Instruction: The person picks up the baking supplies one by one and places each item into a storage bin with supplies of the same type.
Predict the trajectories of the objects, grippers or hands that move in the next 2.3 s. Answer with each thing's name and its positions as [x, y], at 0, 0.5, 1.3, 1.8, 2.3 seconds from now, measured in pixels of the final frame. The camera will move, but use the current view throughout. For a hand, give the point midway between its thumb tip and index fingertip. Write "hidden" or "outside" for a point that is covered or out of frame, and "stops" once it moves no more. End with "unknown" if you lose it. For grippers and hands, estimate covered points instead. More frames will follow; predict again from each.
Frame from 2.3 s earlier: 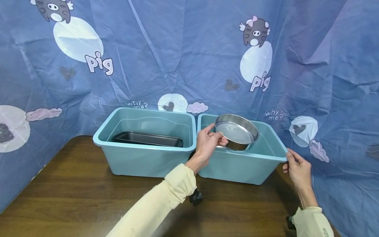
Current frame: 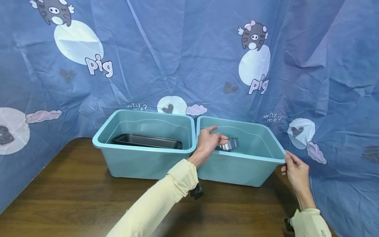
round silver metal pan: [227, 144] [240, 150] stops
left hand: [215, 129] [212, 128] [205, 134] [199, 142] [189, 151]

